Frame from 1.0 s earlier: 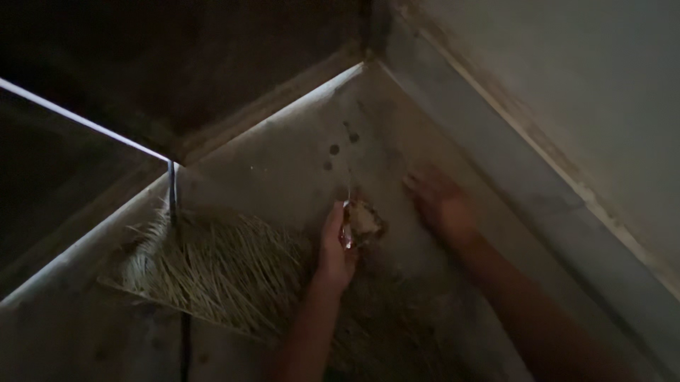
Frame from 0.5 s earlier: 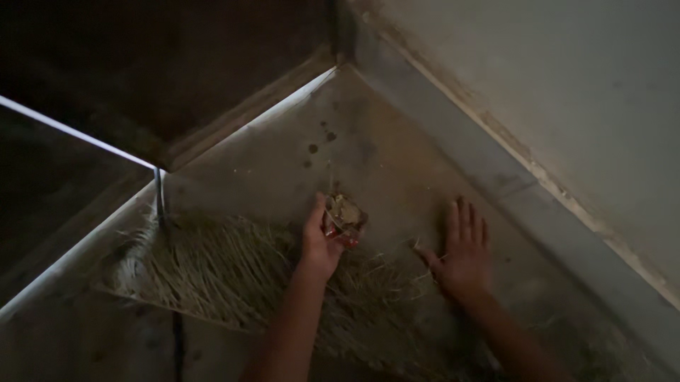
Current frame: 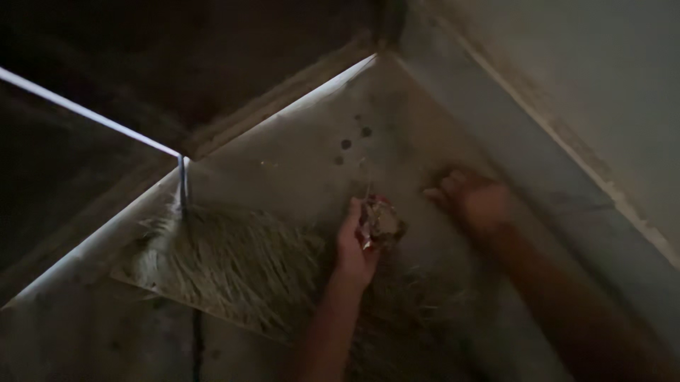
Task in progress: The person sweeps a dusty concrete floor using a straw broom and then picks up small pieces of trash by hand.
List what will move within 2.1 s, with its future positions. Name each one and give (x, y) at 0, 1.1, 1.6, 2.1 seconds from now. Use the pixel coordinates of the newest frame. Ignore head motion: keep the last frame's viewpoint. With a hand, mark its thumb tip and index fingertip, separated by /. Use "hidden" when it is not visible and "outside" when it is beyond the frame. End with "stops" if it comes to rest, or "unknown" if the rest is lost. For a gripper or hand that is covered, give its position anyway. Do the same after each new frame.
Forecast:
crumpled wrapper with dust and debris: (380, 223) (425, 227) (402, 233) (370, 223)
left hand: (352, 200)/(380, 201) (380, 196)/(418, 202) (363, 203)/(398, 207) (332, 208)/(359, 205)
right hand: (430, 194)/(449, 191) (489, 185)/(462, 180) (504, 211)/(513, 170) (467, 255)/(514, 220)

